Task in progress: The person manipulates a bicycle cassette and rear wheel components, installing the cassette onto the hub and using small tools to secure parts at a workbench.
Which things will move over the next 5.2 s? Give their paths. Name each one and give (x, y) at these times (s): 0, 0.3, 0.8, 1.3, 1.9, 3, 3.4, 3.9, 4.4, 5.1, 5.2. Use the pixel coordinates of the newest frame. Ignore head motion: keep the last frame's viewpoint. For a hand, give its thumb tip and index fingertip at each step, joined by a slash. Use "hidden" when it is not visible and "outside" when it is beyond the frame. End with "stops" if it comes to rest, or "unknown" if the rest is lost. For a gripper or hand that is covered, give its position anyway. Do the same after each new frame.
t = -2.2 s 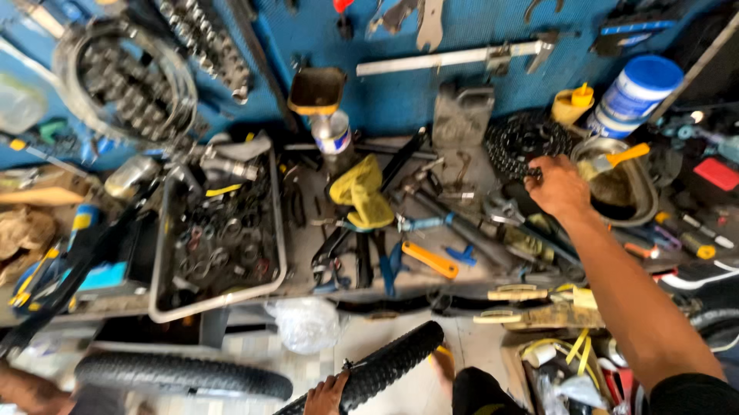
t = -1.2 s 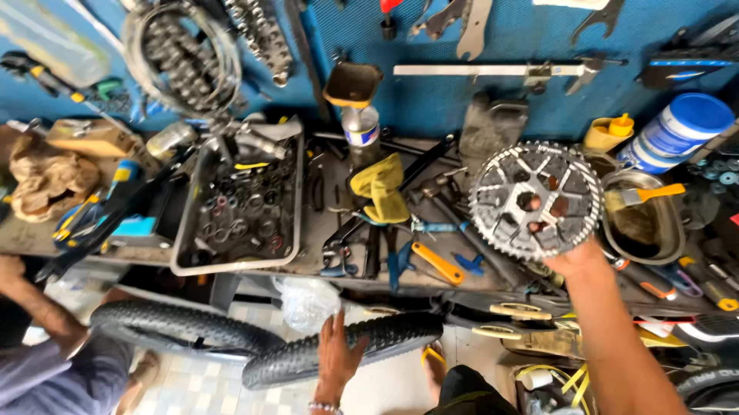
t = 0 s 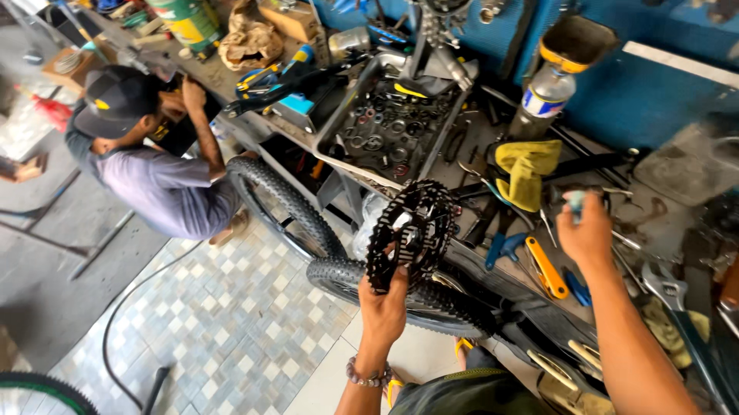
black bicycle cassette: (413, 234) (408, 238) (393, 255) (392, 259) (394, 245) (338, 259) (297, 277) (254, 276) (221, 292) (252, 289) (250, 288)
light blue grease syringe: (574, 204) (538, 215) (457, 240) (454, 247) (462, 244) (583, 238) stops
left hand: (401, 270)/(397, 247) (401, 273)/(394, 246) (391, 293)/(387, 276) (388, 299)/(386, 275) (391, 279)/(377, 261) (334, 297)/(329, 278) (299, 314)/(288, 298) (265, 318)/(245, 297) (203, 315)/(180, 300) (232, 290)/(219, 272) (232, 289)/(212, 264)
right hand: (560, 207)/(568, 194) (610, 176)/(556, 217) (492, 199)/(464, 219) (484, 206)/(461, 227) (484, 212)/(464, 210) (377, 287)/(335, 254) (344, 328)/(305, 280) (327, 292)/(251, 299) (307, 274)/(259, 253) (311, 267)/(253, 279) (314, 272)/(258, 272)

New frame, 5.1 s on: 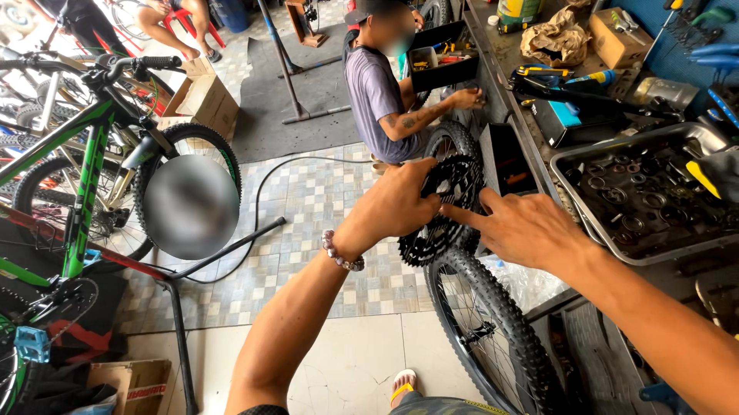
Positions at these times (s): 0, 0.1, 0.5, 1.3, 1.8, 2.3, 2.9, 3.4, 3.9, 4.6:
black bicycle cassette: (445, 210) (445, 208) (455, 199) (469, 192) (475, 184) (481, 187) (478, 208) (545, 237) (534, 265) (549, 315)
left hand: (434, 198)/(434, 179) (436, 197)/(437, 170) (439, 203)/(440, 173) (444, 204)/(447, 173) (449, 205)/(445, 178) (458, 215)/(451, 192) (457, 226)/(452, 206) (519, 241)/(515, 229) (513, 267)/(510, 256) (528, 310)/(529, 293)
right hand: (486, 234)/(442, 204) (482, 240)/(447, 203) (474, 249)/(456, 205) (464, 255)/(457, 205) (525, 229)/(474, 191) (533, 237)/(481, 197) (476, 278)/(483, 216) (535, 320)/(538, 260) (692, 382)/(723, 370) outside

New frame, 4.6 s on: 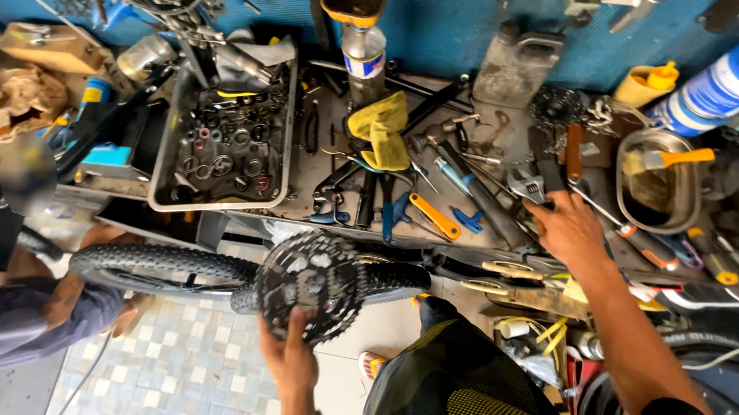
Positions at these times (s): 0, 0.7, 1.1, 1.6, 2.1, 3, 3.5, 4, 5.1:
black bicycle cassette: (311, 287) (378, 272) (447, 308) (475, 307) (481, 307) outside outside outside (398, 396)
rear bicycle wheel with knobby black tire: (333, 288) (333, 288) (333, 288) (328, 293) (331, 315) outside outside (398, 401) (409, 399)
left hand: (298, 309)/(285, 296) (340, 292)/(339, 269) (404, 343)/(405, 324) (329, 273)/(325, 254) (325, 341)/(331, 298) outside outside outside outside
right hand: (536, 224)/(523, 203) (488, 226)/(496, 214) (438, 280)/(435, 274) (477, 279)/(466, 276) (489, 288)/(473, 286) outside outside outside outside/(401, 379)

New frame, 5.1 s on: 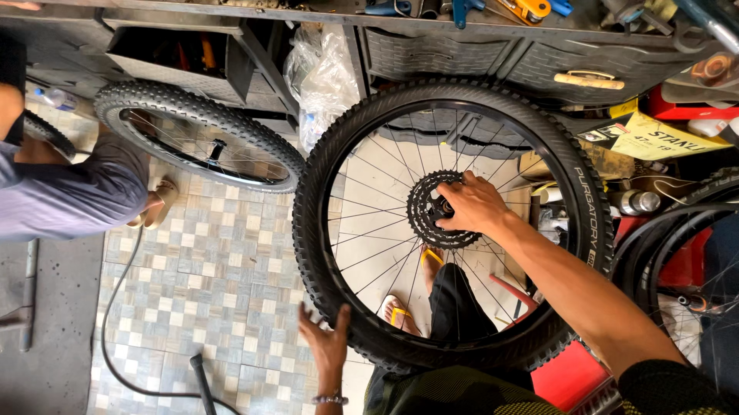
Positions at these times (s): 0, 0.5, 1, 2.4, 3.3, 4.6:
rear bicycle wheel with knobby black tire: (450, 225) (453, 219) (451, 216) (447, 223) (455, 217) (457, 210)
left hand: (347, 307)/(300, 302) (425, 230)/(406, 197) (440, 242)/(408, 197) (406, 262)/(389, 242) (417, 216)/(408, 229) (420, 206)/(414, 228)
right hand: (440, 227)/(447, 195) (439, 226)/(440, 195) (436, 227)/(441, 195) (427, 216)/(449, 192) (473, 202)/(481, 199) (463, 194)/(477, 209)

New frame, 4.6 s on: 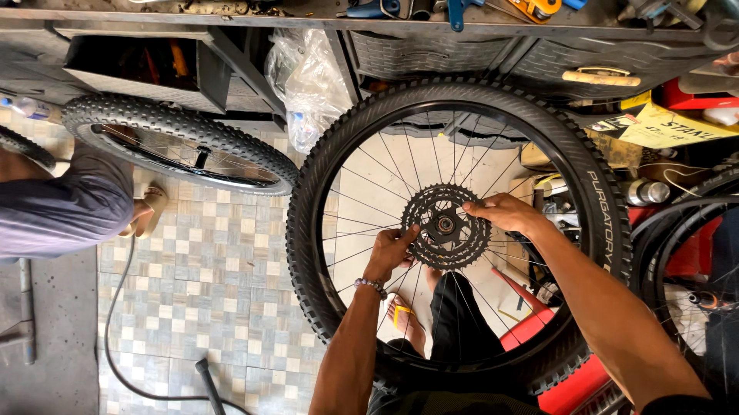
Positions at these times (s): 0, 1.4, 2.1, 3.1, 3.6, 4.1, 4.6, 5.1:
black bicycle cassette: (446, 226) (446, 223) (447, 223) (445, 225) (445, 228) (437, 220) (430, 215) (436, 214)
left hand: (417, 224)/(413, 245) (422, 225)/(412, 242) (435, 217)/(422, 191) (429, 228)/(420, 192) (427, 230)/(420, 197) (440, 261)/(413, 227) (429, 260)/(403, 224) (421, 262)/(413, 247)
right hand: (464, 207)/(480, 220) (465, 217)/(487, 200) (456, 204)/(454, 184) (459, 205)/(453, 187) (460, 211)/(463, 186) (438, 201)/(449, 209) (421, 214)/(438, 188) (417, 243)/(420, 221)

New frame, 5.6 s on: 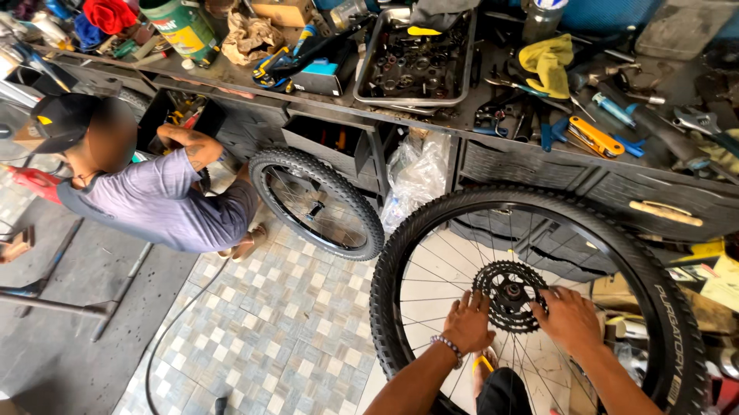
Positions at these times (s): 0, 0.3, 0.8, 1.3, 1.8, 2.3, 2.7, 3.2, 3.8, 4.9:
black bicycle cassette: (510, 295) (517, 299) (521, 312) (527, 308) (520, 309) stops
rear bicycle wheel with knobby black tire: (531, 317) (535, 315) (536, 339) (543, 331) (532, 335) (535, 326) (541, 328) (536, 328) stops
blue three-way hex wrench: (632, 146) (632, 146) (632, 146) (632, 146) (632, 146) (632, 146) (657, 160) (725, 206) (602, 353) (588, 354)
left hand: (494, 337)/(485, 295) (501, 329)/(478, 287) (507, 342)/(486, 296) (511, 340)/(491, 293) (513, 340)/(499, 287) (520, 339)/(499, 289) (516, 335)/(499, 307) (527, 344)/(500, 312) (529, 342)/(506, 295) (525, 343)/(502, 293)
right hand: (535, 306)/(542, 292) (534, 308)/(544, 292) (539, 329)/(545, 305) (548, 330)/(553, 303) (529, 330)/(541, 309) (648, 193)/(652, 179) (654, 174)/(664, 158) (710, 221)/(721, 214) (594, 361)/(596, 355) (582, 361)/(586, 349)

